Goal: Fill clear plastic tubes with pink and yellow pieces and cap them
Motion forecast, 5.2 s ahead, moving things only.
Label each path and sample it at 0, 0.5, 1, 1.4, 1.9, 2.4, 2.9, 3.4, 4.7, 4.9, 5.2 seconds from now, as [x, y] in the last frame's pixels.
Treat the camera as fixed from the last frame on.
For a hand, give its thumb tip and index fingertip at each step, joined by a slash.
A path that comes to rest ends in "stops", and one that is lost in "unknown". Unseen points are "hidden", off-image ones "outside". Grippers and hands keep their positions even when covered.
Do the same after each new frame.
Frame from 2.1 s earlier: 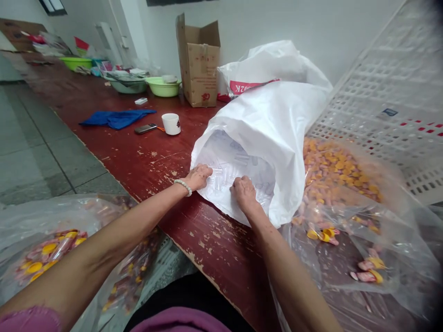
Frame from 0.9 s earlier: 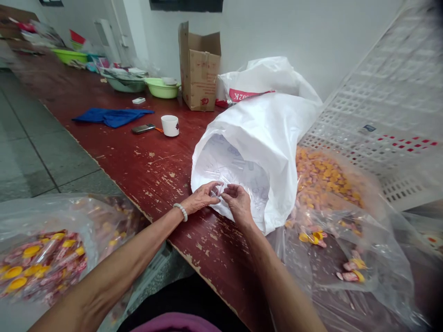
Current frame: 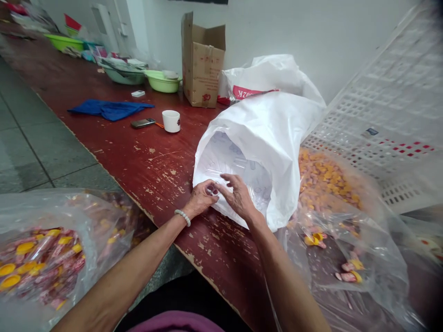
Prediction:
bunch of clear plastic tubes: [211, 189] [216, 191] [212, 187] [214, 191] [212, 192] [226, 205] [240, 225] [250, 242] [264, 269] [261, 266] [258, 256]
pink piece with yellow cap: hidden hidden hidden hidden hidden hidden hidden [319, 236] [280, 268] [274, 268] [270, 256]
pink piece with yellow cap: hidden hidden hidden hidden hidden hidden hidden hidden [348, 265] [348, 265] [338, 249]
left hand: [218, 197]/[219, 190] [218, 200]/[222, 178] [223, 197]/[219, 175] [223, 196]/[220, 187] [221, 193]/[216, 186] [240, 216]/[233, 199] [254, 240]/[251, 223] [260, 260]/[262, 244] [278, 295]/[277, 274] [271, 290]/[275, 273] [271, 282]/[268, 262]
right hand: [221, 186]/[221, 179] [216, 192]/[213, 187] [239, 184]/[238, 179] [227, 198]/[222, 191] [227, 195]/[230, 189] [235, 223]/[233, 211] [321, 244]/[312, 234] [317, 251]/[305, 236] [301, 290]/[299, 272] [295, 316]/[275, 276] [318, 260]/[307, 243]

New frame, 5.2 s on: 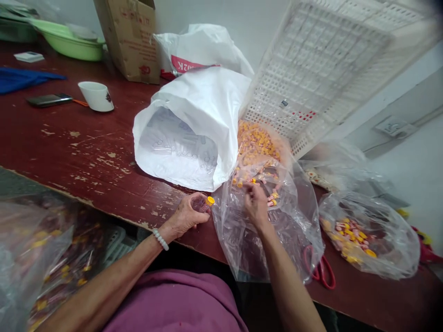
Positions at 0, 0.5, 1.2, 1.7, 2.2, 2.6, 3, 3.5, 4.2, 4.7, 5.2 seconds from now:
bunch of clear plastic tubes: [201, 203] [206, 207] [208, 211] [203, 207] [208, 209] [207, 211] [202, 206] [201, 206] [209, 214] [207, 212] [192, 216]
pink piece with yellow cap: [210, 200] [215, 203] [216, 211] [213, 204] hidden hidden hidden hidden hidden hidden hidden
pink piece with yellow cap: [253, 182] [249, 181] [209, 204] [205, 198] [211, 203] hidden hidden hidden hidden hidden hidden
pink piece with yellow cap: hidden hidden hidden [249, 183] [225, 206] [211, 212] [206, 207] [206, 206] hidden hidden hidden
pink piece with yellow cap: hidden hidden hidden hidden hidden hidden hidden [235, 185] [213, 210] [204, 210] hidden
left hand: [211, 216]/[210, 205] [214, 218]/[214, 207] [215, 223]/[211, 215] [210, 218]/[210, 209] [214, 222]/[214, 213] [210, 225]/[212, 215] [207, 217]/[206, 208] [206, 217]/[206, 208] [210, 221]/[213, 215] [212, 222]/[212, 216] [200, 236]/[201, 226]
right hand: [246, 196]/[240, 187] [251, 181]/[249, 178] [211, 218]/[209, 206] [249, 181]/[247, 181] [230, 210]/[228, 199] [229, 224]/[212, 214] [245, 182]/[245, 182] [237, 183]/[235, 178] [221, 212]/[214, 202] [208, 221]/[203, 213] [186, 235]/[185, 207]

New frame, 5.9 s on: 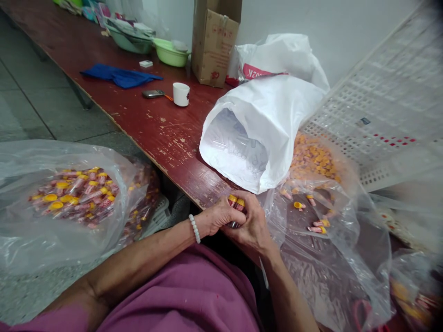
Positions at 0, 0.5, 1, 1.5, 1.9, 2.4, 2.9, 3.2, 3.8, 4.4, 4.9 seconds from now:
bunch of clear plastic tubes: [236, 208] [227, 211] [212, 211] [202, 216] [60, 177] hidden hidden hidden hidden hidden hidden
left hand: [241, 222]/[244, 214] [234, 223]/[239, 214] [221, 224]/[225, 216] [210, 227]/[211, 218] [94, 183]/[88, 181] [85, 164]/[75, 157] [211, 142]/[219, 142] [234, 142]/[235, 142] [234, 147]/[234, 142] [237, 144]/[236, 141] [234, 150]/[236, 146]
right hand: [228, 224]/[232, 198] [215, 230]/[232, 186] [202, 231]/[213, 193] [190, 232]/[195, 201] [199, 227]/[196, 209] [201, 222]/[195, 209] [254, 158]/[248, 151] [255, 151]/[254, 148] [251, 151]/[240, 146] [248, 152]/[240, 148] [247, 154]/[245, 149]

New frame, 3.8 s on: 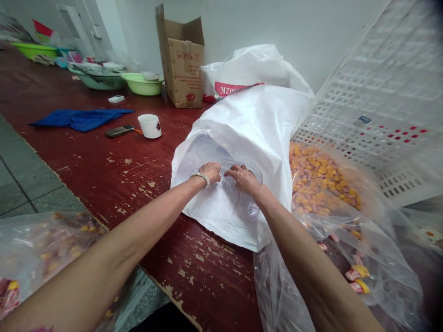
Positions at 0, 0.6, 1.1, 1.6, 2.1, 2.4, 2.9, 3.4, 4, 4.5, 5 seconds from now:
bunch of clear plastic tubes: hidden hidden hidden [215, 197] [214, 208] [213, 217] [216, 235] [227, 257] [246, 275] [257, 295] [253, 282]
pink piece with yellow cap: hidden hidden hidden hidden hidden hidden [356, 276] [313, 256] [332, 278] [276, 295] [269, 280]
pink piece with yellow cap: hidden hidden hidden hidden hidden hidden hidden hidden hidden outside [327, 287]
left hand: [217, 179]/[218, 172] [221, 176]/[220, 170] [218, 184]/[221, 177] [211, 211]/[217, 188] [221, 214]/[219, 198] [223, 224]/[218, 207] [234, 251]/[226, 228] [242, 279]/[239, 253] [255, 300]/[256, 277] [270, 323]/[270, 300] [269, 316]/[264, 285]
right hand: [239, 181]/[226, 177] [236, 183]/[226, 179] [235, 186]/[231, 179] [204, 202]/[215, 188] [196, 220]/[224, 193] [201, 238]/[222, 204] [358, 278]/[361, 263] [326, 269]/[322, 256] [324, 278]/[324, 268] [310, 330]/[304, 303] [324, 295]/[309, 267]

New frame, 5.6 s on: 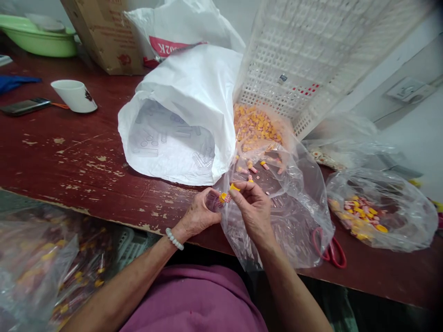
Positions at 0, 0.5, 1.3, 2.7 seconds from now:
pink piece with yellow cap: [234, 188] [219, 200] [225, 209] [218, 203]
pink piece with yellow cap: [250, 178] [250, 178] [230, 193] [209, 194]
left hand: [223, 214]/[222, 201] [222, 216]/[219, 202] [220, 214]/[223, 204] [216, 211]/[217, 192]
right hand: [232, 190]/[235, 186] [220, 216]/[215, 204] [231, 195]/[225, 191] [236, 187]/[240, 178]

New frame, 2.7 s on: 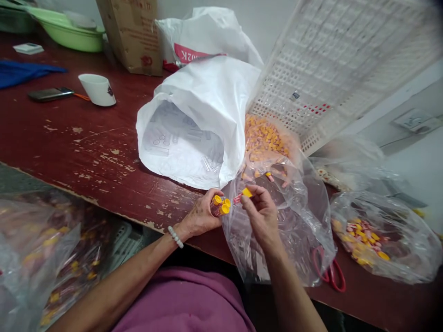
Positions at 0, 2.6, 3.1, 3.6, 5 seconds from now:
right hand: [245, 195]/[249, 187] [177, 234]/[171, 216] [203, 172]/[200, 164] [203, 162]/[196, 158] [200, 163]/[206, 163]

